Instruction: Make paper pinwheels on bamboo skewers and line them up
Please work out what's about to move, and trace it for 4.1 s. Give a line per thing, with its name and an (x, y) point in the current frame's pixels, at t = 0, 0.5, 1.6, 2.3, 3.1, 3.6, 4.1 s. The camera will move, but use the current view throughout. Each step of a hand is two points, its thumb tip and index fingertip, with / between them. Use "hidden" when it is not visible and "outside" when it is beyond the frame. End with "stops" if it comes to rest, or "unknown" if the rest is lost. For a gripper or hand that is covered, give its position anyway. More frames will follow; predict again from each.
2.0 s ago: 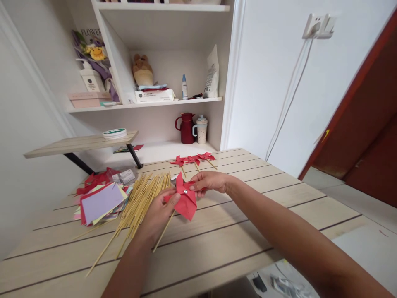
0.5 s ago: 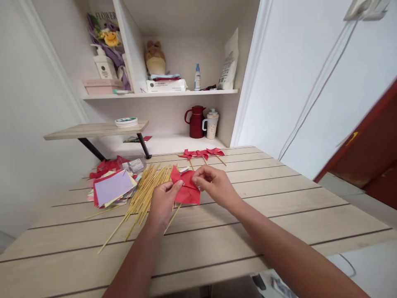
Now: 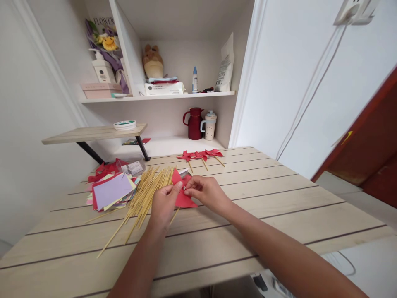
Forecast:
silver thumbtack: (184, 188) (185, 189) (186, 190) (187, 189) (188, 188) (189, 183) (193, 181)
right hand: (185, 192)/(187, 192) (186, 191)/(189, 194) (189, 193)/(188, 193) (187, 192)/(187, 193) (187, 190)/(189, 188) (189, 188)/(191, 185) (193, 184)/(196, 182)

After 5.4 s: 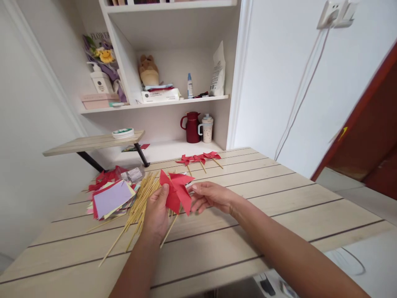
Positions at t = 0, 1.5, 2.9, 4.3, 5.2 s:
red paper pinwheel: (177, 190) (188, 196) (186, 195) (185, 195) (176, 190)
bamboo skewer: (170, 228) (175, 220) stops
left hand: (170, 184)/(175, 185) (186, 193)/(184, 197) (183, 193)/(180, 194) (185, 194)/(181, 198) (178, 192)/(178, 190)
right hand: (191, 187)/(187, 195) (187, 193)/(187, 194) (185, 195)/(188, 195) (186, 190)/(194, 197) (184, 199)/(185, 196)

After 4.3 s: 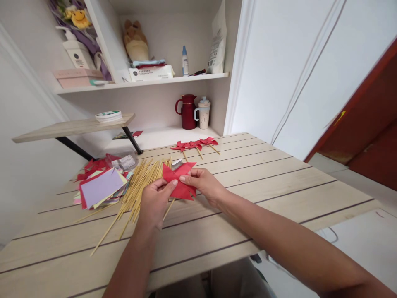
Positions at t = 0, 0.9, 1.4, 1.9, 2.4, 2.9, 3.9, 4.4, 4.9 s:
red paper pinwheel: (179, 181) (169, 177) (173, 178) (175, 177) (176, 177) (177, 178) (182, 182) stops
left hand: (179, 181)/(175, 184) (172, 178)/(171, 177) (176, 180)/(175, 180) (178, 180)/(176, 182) (178, 180)/(175, 183) (179, 180)/(175, 188) (182, 183)/(179, 188) (182, 183)/(177, 190) (180, 183)/(180, 188)
right hand: (180, 176)/(189, 183) (178, 186)/(179, 183) (181, 182)/(186, 183) (181, 183)/(189, 183) (182, 182)/(190, 182) (180, 183)/(189, 183) (184, 176)/(185, 170) (183, 179)/(183, 176) (184, 182)/(180, 168)

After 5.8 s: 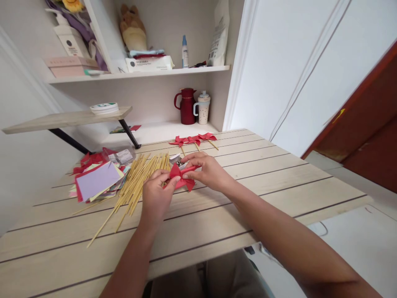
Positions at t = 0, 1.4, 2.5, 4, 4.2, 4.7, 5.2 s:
red paper pinwheel: (181, 176) (180, 170) (177, 173) (178, 173) (179, 173) (165, 166) (164, 166)
right hand: (182, 176)/(184, 175) (183, 170)/(183, 172) (180, 172)/(179, 171) (180, 173)/(177, 172) (181, 174)/(178, 172) (198, 179)/(198, 178) (198, 186)/(196, 185)

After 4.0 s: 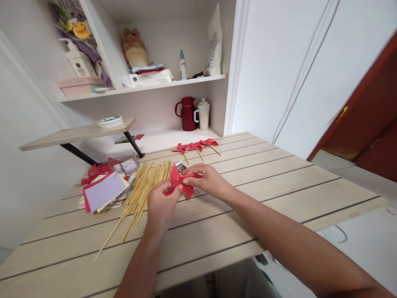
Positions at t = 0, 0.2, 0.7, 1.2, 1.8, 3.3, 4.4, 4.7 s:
red paper pinwheel: (182, 181) (182, 181) (168, 175) (168, 175) (169, 176) (179, 176) stops
silver thumbtack: hidden hidden (199, 189) (200, 191) (198, 192) (184, 183) stops
left hand: (182, 185)/(182, 185) (183, 186)/(182, 187) (169, 179)/(168, 180) (169, 180)/(168, 180) (169, 180)/(168, 181) (180, 181)/(179, 184) (181, 182)/(181, 182) (179, 182)/(179, 181)
right hand: (184, 181)/(181, 180) (184, 182)/(181, 180) (201, 186)/(202, 185) (202, 193)/(200, 192) (202, 193)/(199, 194) (185, 182)/(187, 184) (184, 181)/(188, 180) (185, 181)/(195, 172)

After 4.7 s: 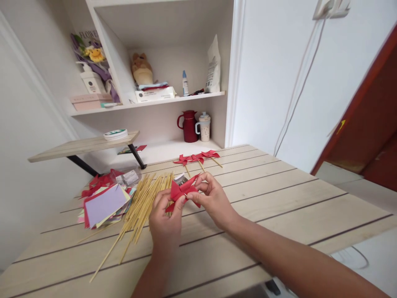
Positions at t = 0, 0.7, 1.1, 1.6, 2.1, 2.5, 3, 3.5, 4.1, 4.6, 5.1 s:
red paper pinwheel: (184, 190) (189, 190) (188, 193) (189, 193) (188, 195) (189, 194) (187, 193) (188, 193) (192, 190) (194, 190) (195, 207)
left hand: (182, 196)/(182, 195) (181, 197)/(182, 199) (180, 197)/(182, 199) (181, 198)/(182, 197) (179, 198)/(181, 201) (180, 198)/(181, 199) (180, 197)/(179, 197) (179, 197)/(180, 197) (180, 199)/(184, 199) (182, 198)/(183, 197) (179, 205)/(188, 202)
right hand: (188, 195)/(198, 186) (186, 196)/(185, 192) (185, 197)/(186, 193) (187, 199)/(186, 187) (186, 199)/(188, 196) (187, 197)/(186, 197) (187, 196)/(185, 195) (186, 195)/(186, 195) (188, 194)/(189, 194) (188, 194)/(189, 193) (193, 199)/(192, 190)

